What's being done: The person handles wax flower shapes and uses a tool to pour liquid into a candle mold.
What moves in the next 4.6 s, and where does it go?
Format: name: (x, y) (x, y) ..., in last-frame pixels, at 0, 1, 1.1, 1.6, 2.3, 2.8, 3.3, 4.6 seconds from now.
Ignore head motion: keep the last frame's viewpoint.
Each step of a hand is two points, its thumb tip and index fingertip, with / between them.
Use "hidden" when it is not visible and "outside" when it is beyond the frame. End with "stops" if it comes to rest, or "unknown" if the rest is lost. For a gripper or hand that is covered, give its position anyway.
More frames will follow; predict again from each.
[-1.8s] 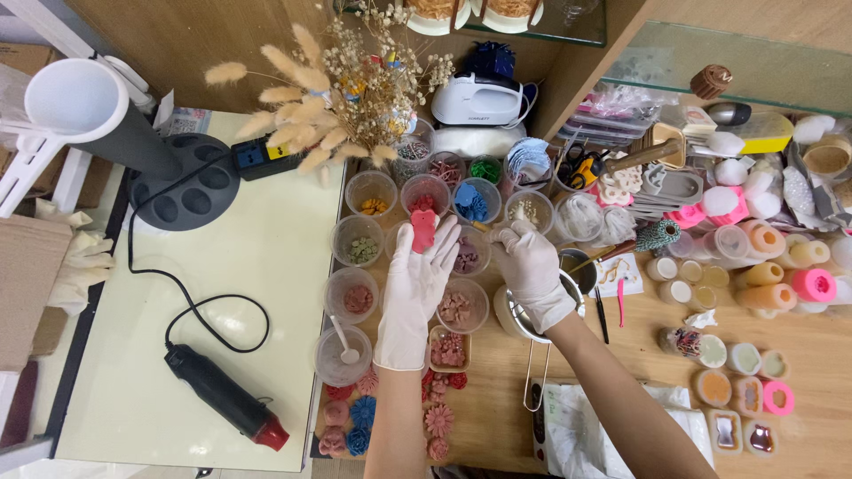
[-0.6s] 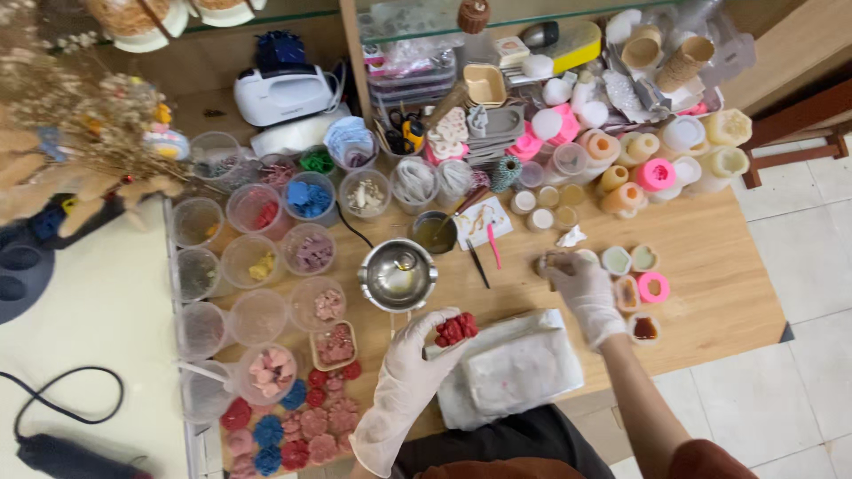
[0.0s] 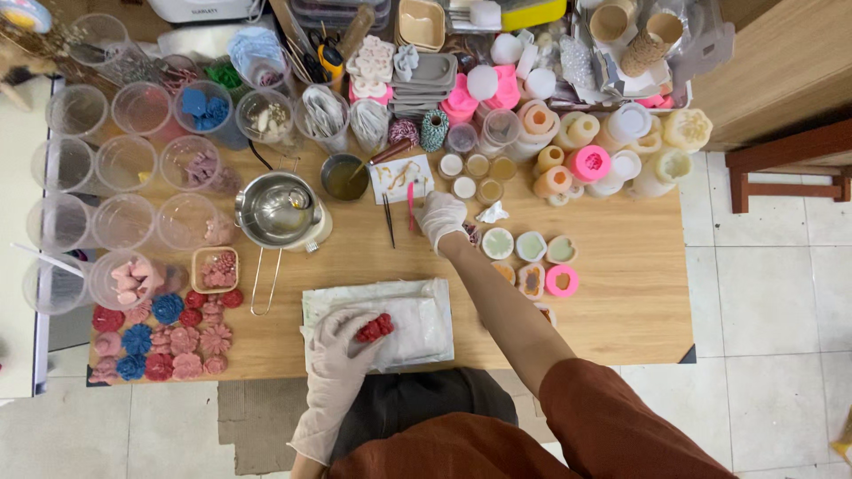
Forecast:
wooden-handled needle tool: (429, 196) (425, 215) stops
small clear cup of wick pieces: (471, 236) (467, 241) (450, 267) (401, 317) (376, 344) (381, 343) (389, 334) (403, 324)
left hand: (382, 342)/(372, 316) (396, 333)/(367, 273) (414, 337)/(387, 254) (413, 364)/(390, 270) (406, 369)/(366, 305) (408, 368)/(364, 302) (408, 362)/(374, 295) (414, 341)/(390, 282)
right hand: (423, 210)/(433, 209) (455, 260)/(478, 218) (442, 293)/(464, 237) (422, 373)/(464, 285) (386, 377)/(384, 343) (378, 368)/(378, 332) (391, 348)/(392, 315) (400, 328)/(408, 307)

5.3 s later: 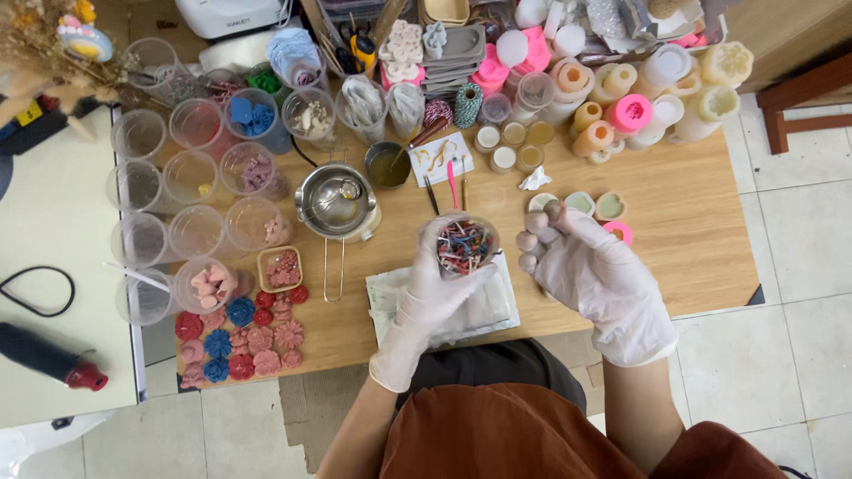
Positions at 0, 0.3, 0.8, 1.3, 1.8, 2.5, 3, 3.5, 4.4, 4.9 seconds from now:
red wax figurine: (445, 295) (445, 295) (445, 295) (445, 295) (445, 295) (445, 295) (445, 295) (433, 289) (427, 291) (433, 300)
small clear cup of wick pieces: (465, 247) (489, 210) (498, 201) (492, 189) stops
short red wick piece: hidden hidden hidden hidden (546, 338) (488, 418) (482, 350) (453, 287) (444, 283) (460, 315)
left hand: (495, 269)/(463, 217) (496, 232)/(487, 193) (494, 213)/(499, 184) (590, 312)/(588, 300) (537, 353)/(535, 344) (476, 421)/(483, 410) (437, 329)/(412, 290) (440, 305)/(426, 276) (438, 299)/(421, 281) (446, 315)/(423, 283)
right hand: (567, 215)/(557, 215) (630, 238)/(605, 216) (647, 269)/(640, 246) (596, 304)/(587, 278) (554, 357)/(560, 329) (497, 433)/(501, 417) (495, 356)/(493, 349) (453, 289)/(456, 282) (442, 286)/(446, 283) (475, 320)/(471, 320)

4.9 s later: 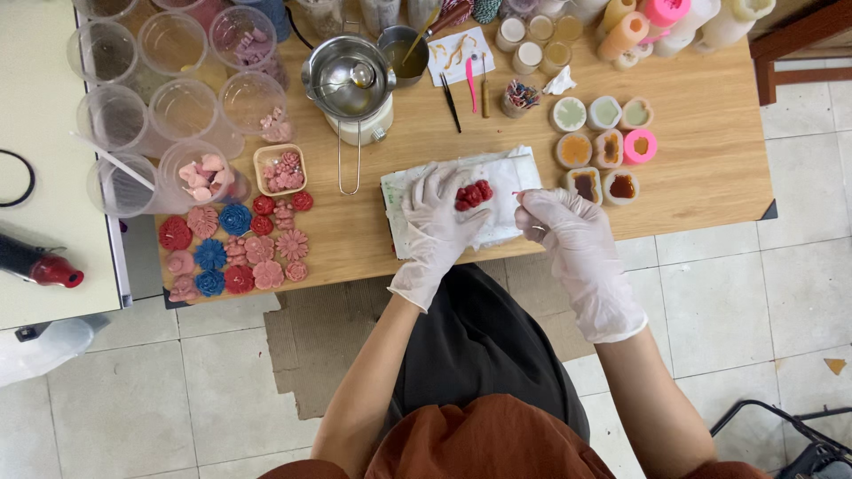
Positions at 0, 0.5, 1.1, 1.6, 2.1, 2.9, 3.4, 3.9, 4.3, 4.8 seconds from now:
red wax figurine: (473, 196) (486, 192) (486, 192) (486, 192) (492, 203) (637, 338) (641, 345) (648, 343) (648, 346) (640, 328)
short red wick piece: (516, 193) (539, 244) (568, 252) (566, 238) (585, 245) (678, 353) (681, 364) hidden hidden hidden
left hand: (486, 214)/(464, 175) (532, 248)/(537, 236) (567, 256)/(563, 243) (487, 219)/(468, 173) (498, 223)/(479, 198) (618, 361)/(605, 259) (625, 364)/(612, 270) (633, 356)/(622, 263) (636, 349)/(625, 269) (613, 309)/(623, 252)
right hand: (534, 197)/(527, 199) (556, 254)/(545, 248) (574, 258)/(561, 250) (584, 238)/(573, 234) (612, 247)/(601, 242) (680, 343)/(697, 357) (676, 359)/(712, 363) (679, 362)/(723, 363) (679, 364)/(717, 368) (662, 346)/(679, 344)

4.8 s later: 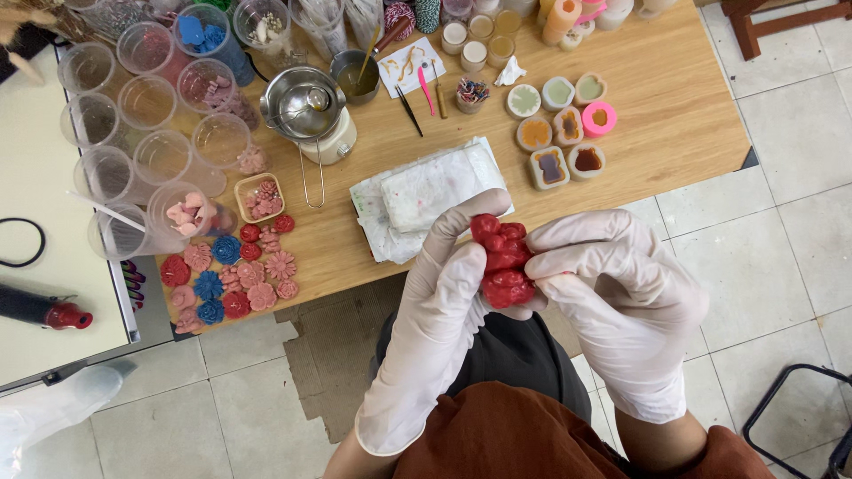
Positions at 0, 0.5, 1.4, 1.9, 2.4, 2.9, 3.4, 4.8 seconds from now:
red wax figurine: (503, 261) (504, 262) (501, 257) (500, 255) (501, 254) (499, 250) (500, 248) (514, 221)
left hand: (470, 246)/(497, 203) (474, 248)/(499, 211) (479, 244)/(494, 205) (481, 245)/(494, 205) (481, 241)/(495, 207) (477, 239)/(491, 203) (480, 236)/(491, 200) (505, 228)/(496, 180)
right hand: (538, 277)/(544, 270) (531, 276)/(543, 259) (541, 271)/(551, 257) (535, 275)/(544, 258) (546, 270)/(556, 254) (531, 259)/(542, 246) (530, 260)/(544, 250) (556, 227)/(557, 216)

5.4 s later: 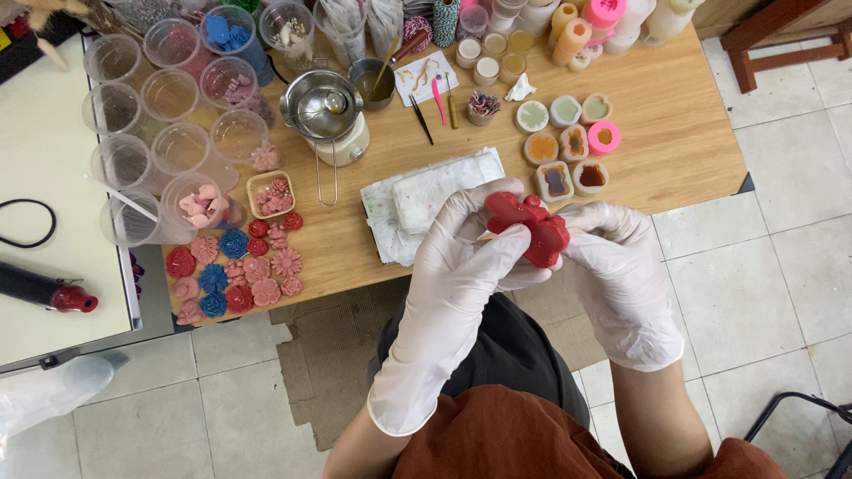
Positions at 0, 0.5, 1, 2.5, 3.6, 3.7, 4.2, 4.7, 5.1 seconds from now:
red wax figurine: (528, 228) (518, 231) (521, 238) (444, 245) (321, 273) (322, 270) (325, 250) (330, 246) (340, 240)
left hand: (518, 234)/(513, 190) (479, 235)/(513, 173) (486, 239)/(510, 176) (427, 274)/(456, 192) (324, 304)/(341, 283) (329, 317)/(342, 304) (335, 347)/(344, 340) (319, 297)/(300, 285) (325, 231)/(294, 222)
right hand: (564, 236)/(565, 226) (563, 252)/(568, 224) (558, 253)/(566, 236) (472, 296)/(506, 201) (337, 298)/(332, 238) (331, 293)/(330, 241) (333, 267)/(331, 231) (337, 264)/(338, 231) (342, 257)/(351, 224)

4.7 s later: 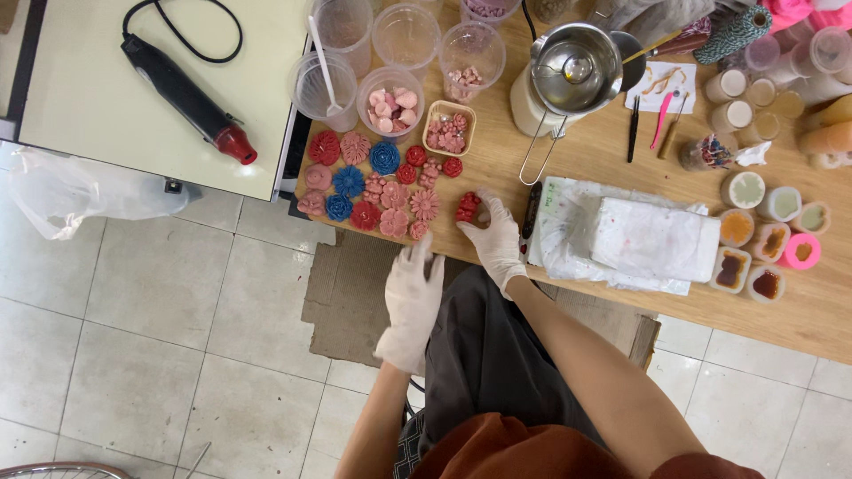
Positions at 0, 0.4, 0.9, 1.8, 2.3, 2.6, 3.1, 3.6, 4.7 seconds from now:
red wax figurine: (467, 208) (481, 208) (490, 200) (443, 193) (445, 186) stops
small red wax rose: (453, 168) (453, 168) (450, 173) (453, 282) (452, 276) (451, 263) (469, 253) (470, 250) (444, 245)
left hand: (440, 261)/(427, 237) (464, 184)/(439, 158) (462, 182)/(434, 163) (462, 289)/(439, 272) (463, 287)/(441, 270) (463, 273)/(439, 256) (478, 263)/(460, 247) (479, 260)/(460, 244) (419, 260)/(399, 230)
right hand: (459, 226)/(479, 193) (470, 223)/(497, 194) (478, 212)/(505, 187) (442, 211)/(459, 173) (446, 203)/(461, 171) (456, 191)/(466, 163) (467, 170)/(465, 147) (466, 169)/(460, 162) (444, 256)/(445, 231)

